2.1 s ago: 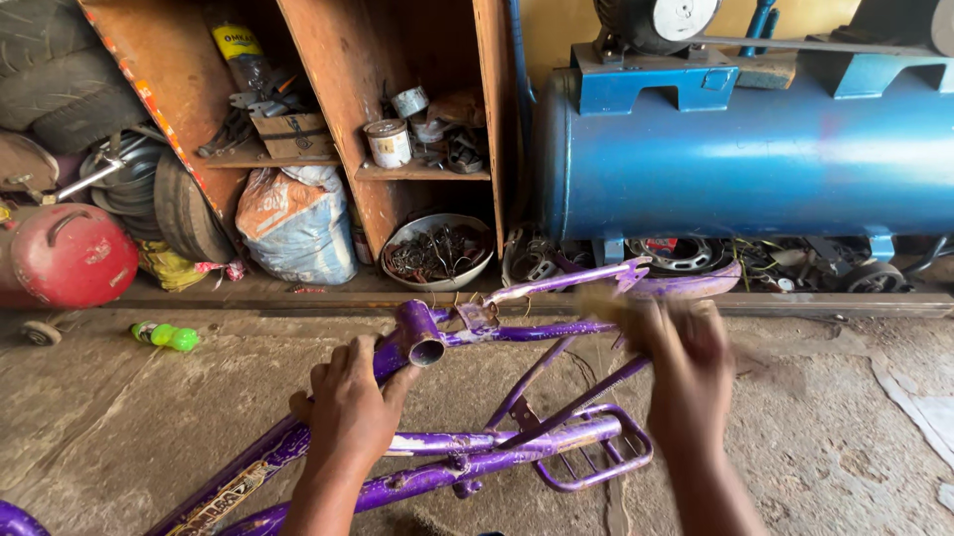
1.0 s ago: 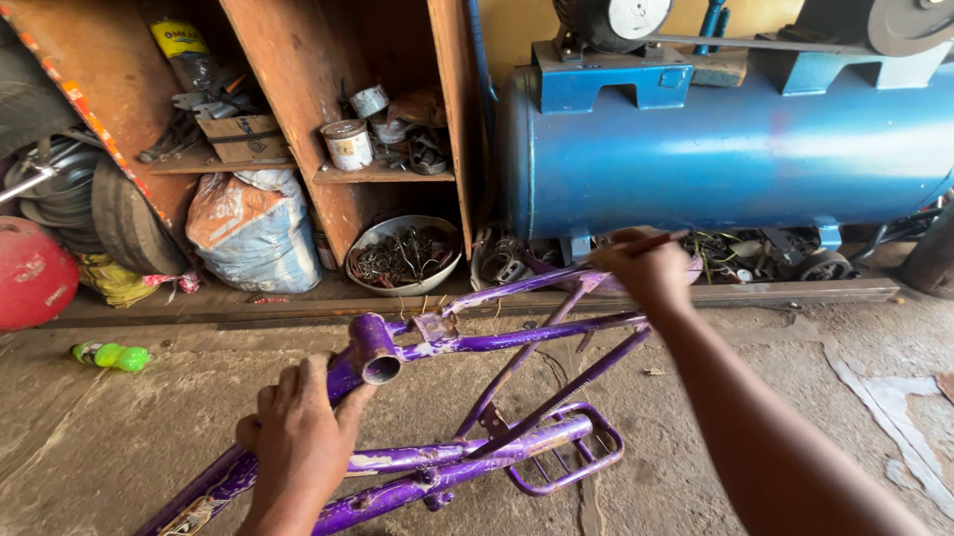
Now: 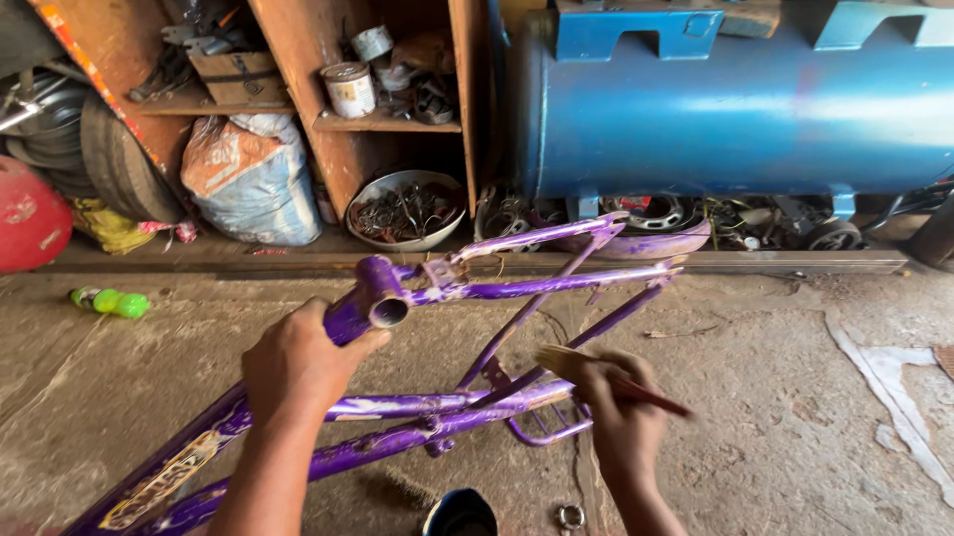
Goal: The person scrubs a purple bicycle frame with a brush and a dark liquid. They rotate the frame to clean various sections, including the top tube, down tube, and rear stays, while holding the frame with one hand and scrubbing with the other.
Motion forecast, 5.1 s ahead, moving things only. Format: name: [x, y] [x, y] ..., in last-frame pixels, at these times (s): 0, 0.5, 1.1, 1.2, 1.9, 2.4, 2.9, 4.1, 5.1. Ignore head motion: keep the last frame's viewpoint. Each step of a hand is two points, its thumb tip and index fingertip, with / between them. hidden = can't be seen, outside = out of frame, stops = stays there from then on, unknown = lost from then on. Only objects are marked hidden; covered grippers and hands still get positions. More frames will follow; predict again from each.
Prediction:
purple bicycle frame: [358, 406] [361, 407] [369, 407] [368, 406] [369, 410] [372, 414] [364, 410] [384, 402] [377, 404]
red-handled paintbrush: [604, 380] [571, 324] [584, 291] [539, 327] [492, 347] [492, 351] [576, 423] [569, 381] [543, 418]
left hand: [384, 340]/[332, 334] [390, 337]/[339, 327] [389, 336]/[336, 324] [387, 336]/[336, 326] [390, 333]/[334, 312] [387, 339]/[336, 299] [384, 337]/[330, 295] [379, 336]/[328, 315] [376, 338]/[328, 314]
right hand: [596, 366]/[603, 352] [544, 319]/[533, 313] [559, 316]/[552, 305] [538, 332]/[531, 324] [486, 357]/[494, 348] [480, 356]/[493, 352] [558, 429]/[553, 416] [571, 361]/[570, 362] [548, 413]/[544, 409]

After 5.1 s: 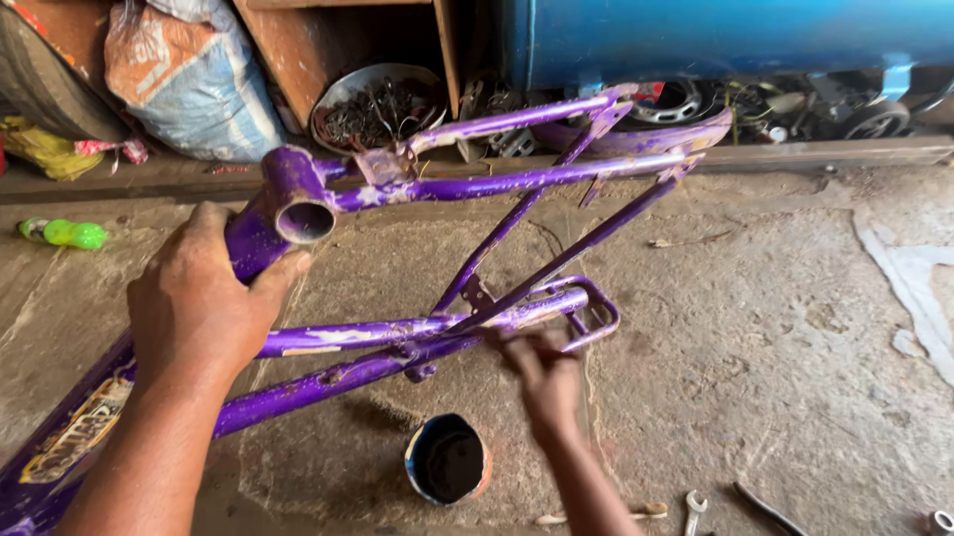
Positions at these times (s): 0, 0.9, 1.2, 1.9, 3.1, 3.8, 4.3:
purple bicycle frame: [313, 339] [263, 348] [296, 349] [272, 345] [235, 371] [288, 347] [296, 351]
red-handled paintbrush: [522, 344] [474, 427] [477, 366] [273, 265] [120, 456] [222, 258] [271, 147]
left hand: [304, 262]/[238, 234] [315, 279]/[271, 273] [288, 237]/[268, 247] [84, 381]/[117, 374] outside/[7, 436] [43, 348]/[109, 364] [240, 330]/[196, 287]
right hand: [527, 339]/[523, 334] [482, 423]/[475, 425] [494, 373]/[485, 353] [258, 292]/[266, 298] [118, 472]/[112, 479] [212, 284]/[207, 269] [263, 122]/[300, 131]

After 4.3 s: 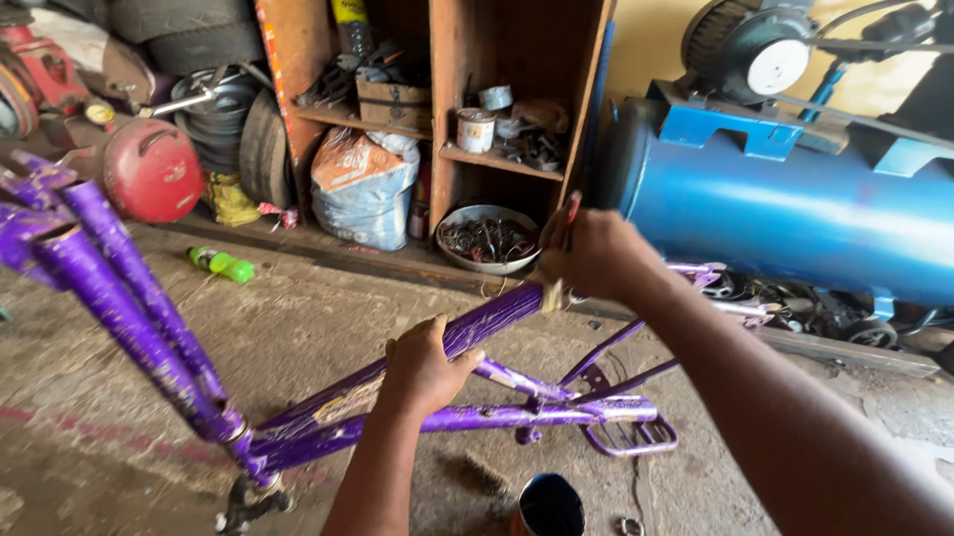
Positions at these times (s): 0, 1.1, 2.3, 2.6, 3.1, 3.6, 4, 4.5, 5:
purple bicycle frame: [504, 375] [511, 353] [518, 261] [521, 280] [426, 300] [363, 323] [401, 318] [410, 332] [411, 296]
red-handled paintbrush: [559, 253] [751, 260] [849, 270] [763, 270] [582, 402] [527, 523] [575, 375] [549, 251] [493, 81]
left hand: [479, 351]/[445, 321] [425, 296]/[421, 303] [580, 73]/[564, 76] [544, 182]/[535, 154] [415, 212]/[399, 202] [341, 239]/[308, 232] [372, 244]/[328, 209] [135, 4]/outside [159, 103]/[52, 67]
right hand: [566, 241]/[574, 249] [751, 257]/[745, 252] [848, 261]/[834, 252] [753, 264]/[744, 256] [571, 404]/[575, 411] [526, 528]/[519, 524] [591, 360]/[571, 369] [554, 233]/[540, 226] [477, 77]/[478, 46]

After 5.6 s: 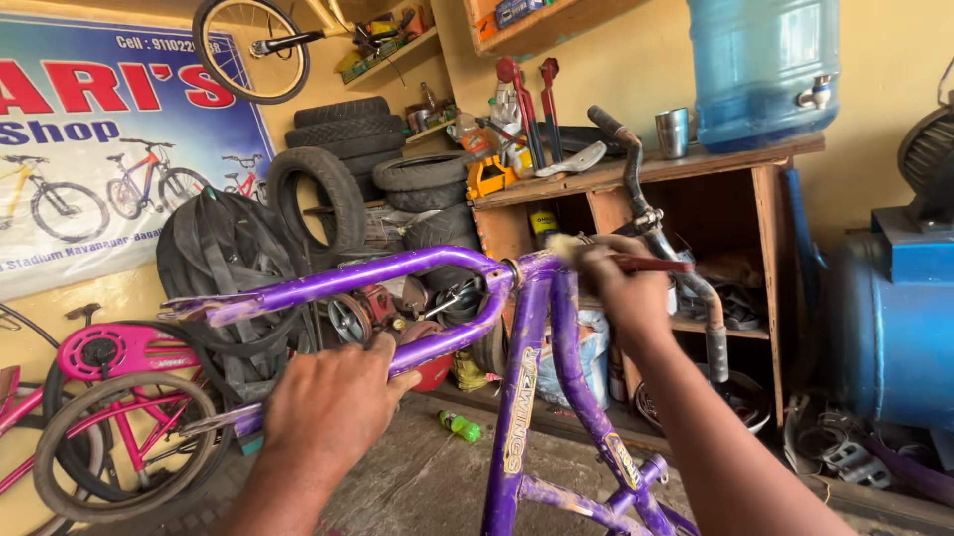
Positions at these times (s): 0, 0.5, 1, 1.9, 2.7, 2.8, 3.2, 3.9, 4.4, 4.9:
purple bicycle frame: [563, 500] [542, 519] [556, 529] outside [515, 418] [524, 366] [508, 434] [498, 443] [485, 441] [536, 511]
red-handled paintbrush: [608, 258] [547, 350] [403, 386] [302, 475] [292, 314] [240, 349] [417, 284] [304, 238] [423, 213] [476, 273]
left hand: [415, 381]/[374, 359] [340, 408]/[315, 391] [268, 357]/[305, 375] [215, 388]/[275, 381] [211, 288]/[263, 286] [210, 288]/[263, 289] [229, 280]/[263, 289] [206, 290]/[220, 249] [203, 305]/[210, 256] [298, 303]/[276, 292]
right hand: [573, 265]/[571, 253] [502, 358]/[499, 335] [404, 398]/[396, 371] [290, 468]/[310, 423] [286, 343]/[223, 326] [269, 345]/[198, 326] [363, 294]/[359, 270] [266, 274]/[269, 251] [384, 234]/[386, 226] [454, 285]/[458, 267]

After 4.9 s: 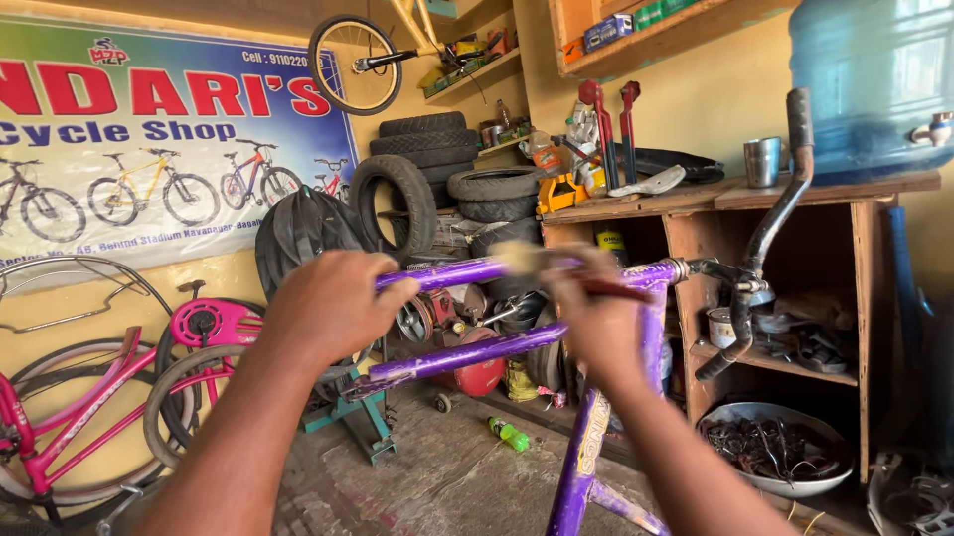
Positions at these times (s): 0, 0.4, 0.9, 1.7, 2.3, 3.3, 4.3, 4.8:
purple bicycle frame: [614, 500] [609, 491] [643, 508] [624, 507] [629, 518] [637, 521] [623, 514] [628, 512]
red-handled paintbrush: [569, 272] [708, 354] [732, 331] [655, 337] [671, 448] outside [718, 304] [694, 354]
left hand: [413, 282]/[392, 271] [565, 265]/[527, 250] [563, 331]/[537, 307] [569, 328]/[531, 336] [575, 331]/[528, 344] [601, 463]/[568, 467] [586, 466]/[558, 475] [588, 465]/[560, 471]
right hand: [548, 282]/[553, 265] [675, 335]/[674, 319] [695, 327]/[700, 303] [637, 369]/[628, 366] [668, 464]/[661, 455] outside [695, 307]/[702, 291] [678, 334]/[679, 336]

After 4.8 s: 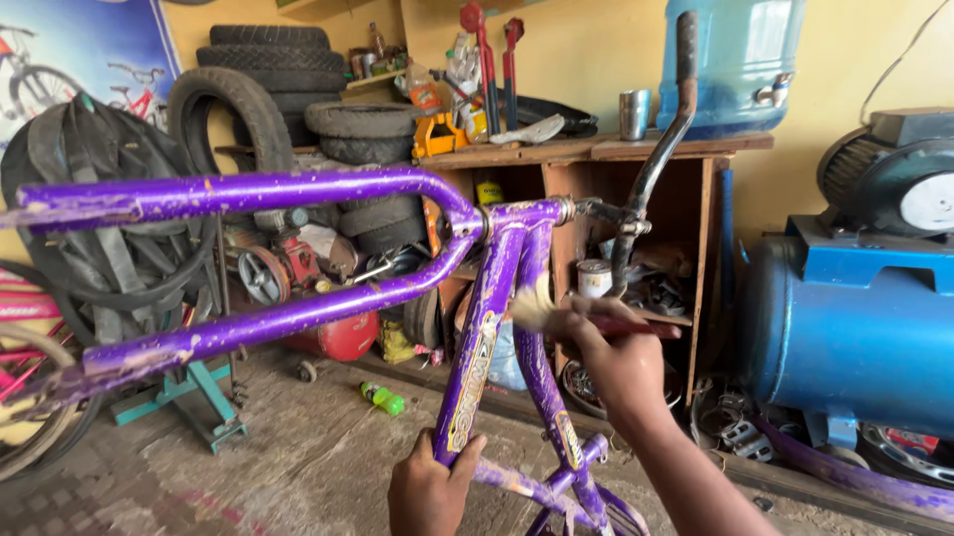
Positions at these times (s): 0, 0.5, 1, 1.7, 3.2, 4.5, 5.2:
purple bicycle frame: [519, 484] [518, 492] [524, 484] [504, 474] [505, 480] [489, 455] [481, 455]
red-handled paintbrush: [589, 320] [600, 425] [625, 488] [548, 513] [645, 527] outside outside
left hand: [480, 441]/[450, 450] [480, 447]/[449, 454] [483, 455]/[456, 469] [449, 446]/[461, 482] [461, 521]/[442, 529] [445, 490]/[421, 490] [443, 489]/[418, 490]
right hand: [575, 300]/[574, 302] [589, 418]/[588, 405] [605, 479]/[605, 463] [534, 515]/[530, 493] [625, 521]/[629, 504] outside outside/[635, 535]

